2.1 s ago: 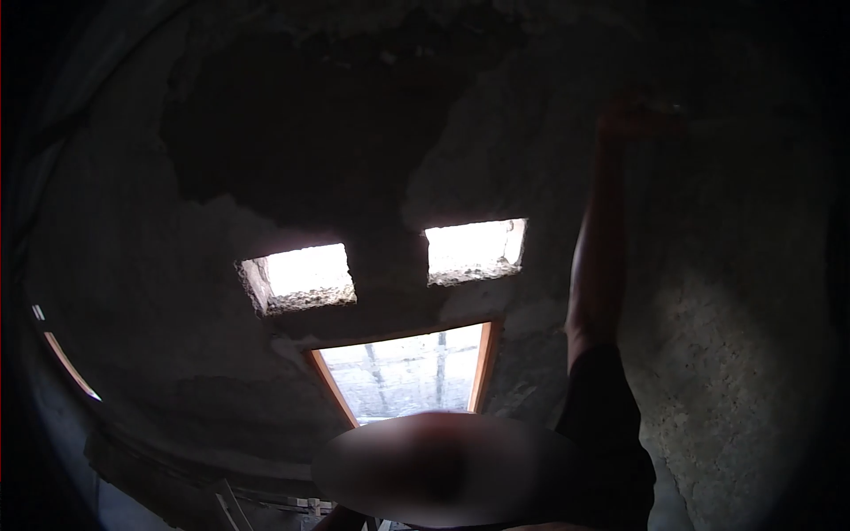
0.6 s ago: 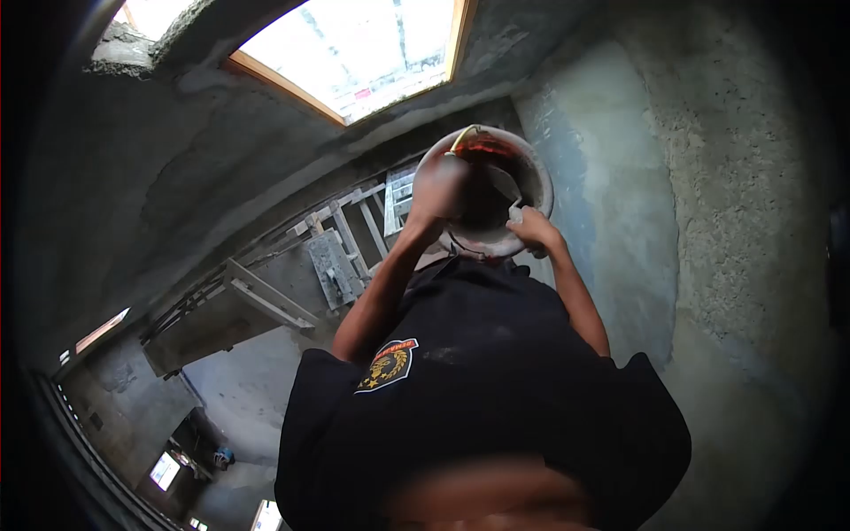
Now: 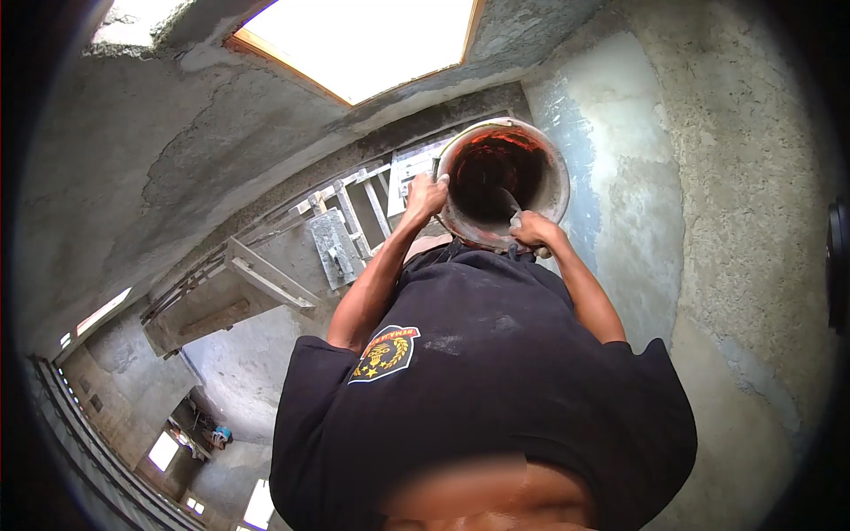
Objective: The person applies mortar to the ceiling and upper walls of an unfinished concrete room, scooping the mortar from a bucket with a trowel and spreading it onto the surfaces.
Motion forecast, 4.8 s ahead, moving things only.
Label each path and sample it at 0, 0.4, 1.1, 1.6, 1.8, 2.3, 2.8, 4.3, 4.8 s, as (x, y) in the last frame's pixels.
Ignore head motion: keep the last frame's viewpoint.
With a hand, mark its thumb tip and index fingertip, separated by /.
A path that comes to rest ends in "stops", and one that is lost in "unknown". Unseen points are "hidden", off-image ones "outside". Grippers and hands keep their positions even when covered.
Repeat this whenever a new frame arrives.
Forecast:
mortar-stained orange bucket: (501, 185) (503, 186) (497, 182) (488, 169) (467, 135) (491, 128) (420, 150) (496, 185) (494, 188)
pointed metal trowel: (510, 204) (502, 218) (515, 174) hidden hidden hidden hidden (517, 194) (493, 202)
left hand: (447, 177)/(436, 193) (448, 179)/(436, 191) (440, 168)/(434, 185) (507, 139)/(492, 150) (505, 121)/(483, 129) (480, 89)/(470, 99) (445, 105)/(441, 127) (442, 173)/(431, 191) (441, 183)/(429, 198)
right hand: (513, 229)/(523, 228) (522, 238)/(524, 241) (553, 228)/(544, 216) outside unknown

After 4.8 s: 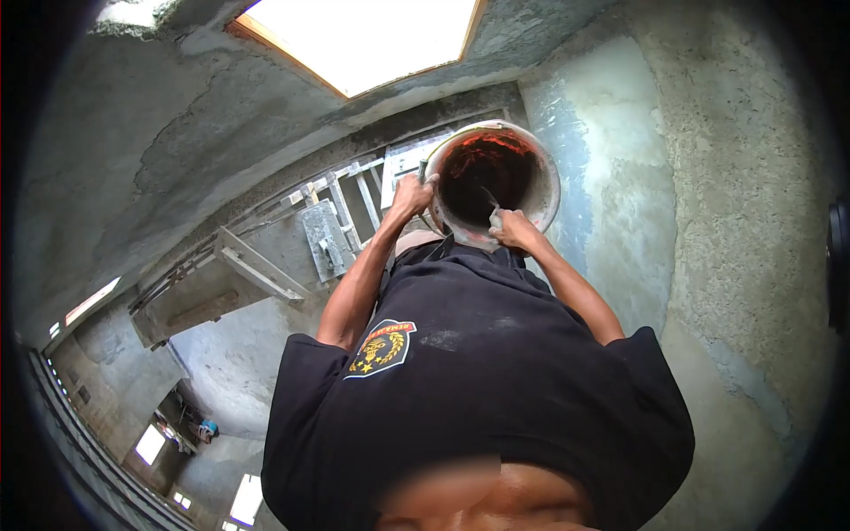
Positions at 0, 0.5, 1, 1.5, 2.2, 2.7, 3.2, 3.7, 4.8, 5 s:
mortar-stained orange bucket: (491, 185) (493, 184) (491, 184) (488, 159) (422, 100) (394, 114) (369, 127) (410, 141) (453, 165) (455, 168)
pointed metal trowel: (490, 199) (489, 215) (496, 191) outside hidden hidden outside (469, 176) (464, 195) (484, 169)
left hand: (438, 177)/(425, 192) (439, 175)/(423, 188) (437, 171)/(427, 192) (482, 142)/(475, 146) (460, 107)/(440, 118) (419, 125)/(410, 142) (407, 115)/(405, 131) (441, 118)/(437, 134) (398, 171)/(389, 166) (398, 174)/(390, 168)
right hand: (493, 230)/(500, 219) (509, 239)/(506, 234) (534, 245)/(525, 239) (613, 65)/(588, 42) unknown

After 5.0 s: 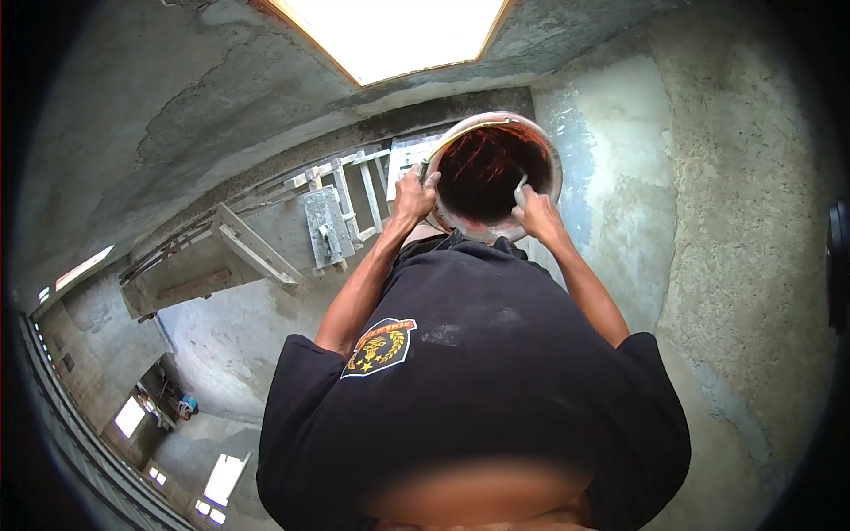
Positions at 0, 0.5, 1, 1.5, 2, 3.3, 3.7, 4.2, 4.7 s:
mortar-stained orange bucket: (494, 177) (494, 177) (497, 180) (499, 181) (502, 181) (500, 177) (506, 179) stops
pointed metal trowel: (518, 181) (512, 180) (506, 180) (508, 185) (510, 197) (494, 192) (501, 187) (520, 188) (523, 198)
left hand: (436, 175)/(426, 169) (438, 176)/(427, 168) (439, 176)/(429, 170) (442, 176)/(432, 168) (447, 176)/(438, 169) (445, 174)/(435, 166) (450, 171)/(441, 165) (454, 172)/(445, 165) (459, 170)/(449, 162)
right hand: (514, 213)/(522, 199) (507, 202)/(516, 188) (510, 208)/(514, 197) (534, 209)/(535, 207) (518, 228)/(524, 215) (511, 219)/(514, 207) (516, 205)/(517, 195) (532, 204)/(532, 203) (532, 226)/(539, 214)

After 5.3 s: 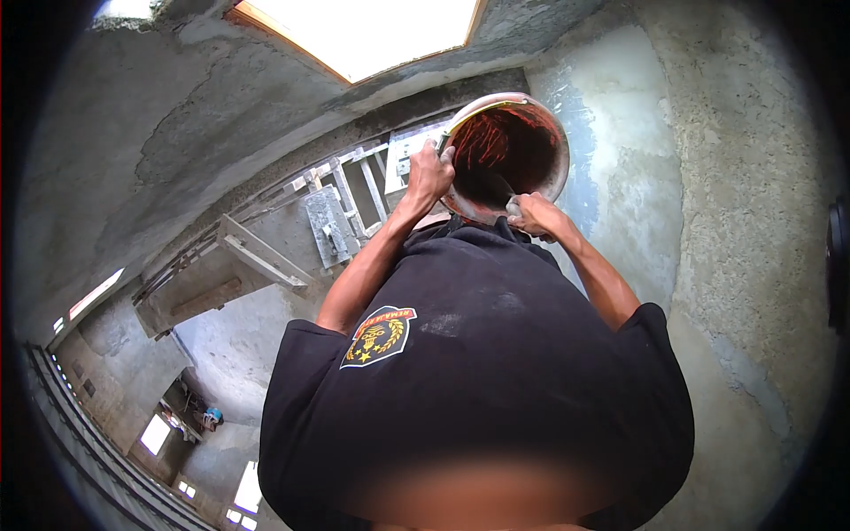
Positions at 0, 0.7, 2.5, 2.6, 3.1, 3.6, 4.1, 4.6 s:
mortar-stained orange bucket: (503, 158) (493, 152) (400, 165) (403, 168) (409, 156) (479, 148) (492, 169) (511, 178)
pointed metal trowel: (499, 189) (488, 192) hidden hidden hidden (502, 173) (526, 182) (522, 196)
left hand: (452, 149)/(440, 146) (437, 145)/(428, 143) (406, 131)/(396, 148) (413, 135)/(406, 152) (428, 121)/(420, 142) (492, 133)/(493, 152) (437, 164)/(427, 177) (460, 168)/(450, 162)
right hand: (514, 219)/(522, 214) (538, 220)/(528, 220) unknown

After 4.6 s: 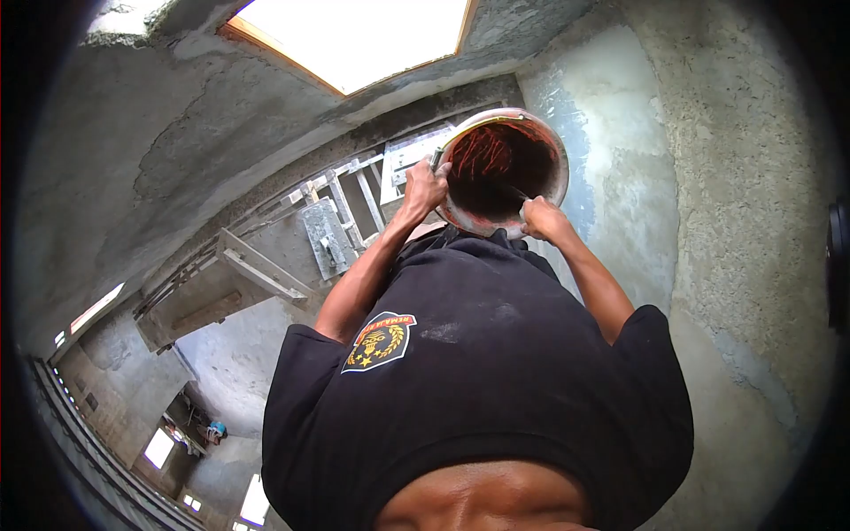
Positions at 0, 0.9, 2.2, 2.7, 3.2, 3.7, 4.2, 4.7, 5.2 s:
mortar-stained orange bucket: (501, 174) (484, 163) (369, 141) (367, 179) (355, 182) (417, 151) (481, 173) (494, 178) (501, 178)
pointed metal trowel: (514, 192) (487, 184) hidden hidden hidden (485, 156) (508, 177) (514, 190) (501, 205)
left hand: (448, 167)/(438, 162) (428, 164)/(418, 173) (400, 121)/(390, 138) (368, 147)/(368, 161) (372, 149)/(372, 164) (448, 131)/(450, 138) (434, 161)/(417, 164) (444, 166)/(434, 163) (456, 158)/(450, 150)
right hand: (527, 225)/(533, 221) (524, 241)/(515, 228) unknown

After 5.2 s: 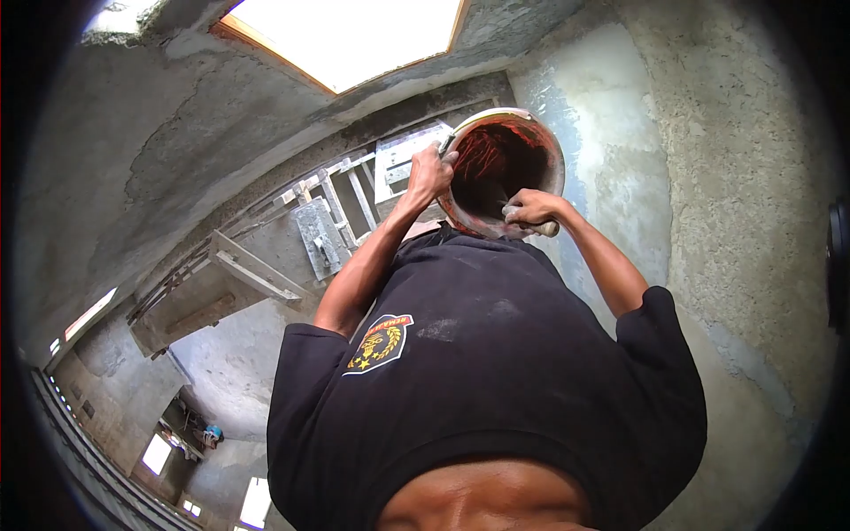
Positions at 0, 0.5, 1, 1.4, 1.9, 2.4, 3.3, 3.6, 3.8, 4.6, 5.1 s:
mortar-stained orange bucket: (501, 174) (480, 166) (461, 164) (412, 160) (338, 184) (355, 192) (390, 158) (474, 164) (479, 170) (489, 175) (490, 176)
pointed metal trowel: (499, 202) (481, 180) (474, 107) outside hidden hidden (473, 161) (491, 165) (505, 175) (489, 203) (499, 200)
left hand: (454, 153)/(447, 146) (416, 157)/(411, 167) (423, 132)/(420, 138) (428, 128)/(423, 141) (345, 137)/(347, 147) (350, 158)/(352, 172) (416, 131)/(421, 146) (463, 150)/(460, 158) (428, 152)/(413, 153) (442, 163)/(431, 160) (442, 165)/(432, 159)
right hand: (512, 219)/(520, 221) (527, 230)/(515, 221) (515, 186)/(503, 168) (541, 25)/(517, 22) unknown

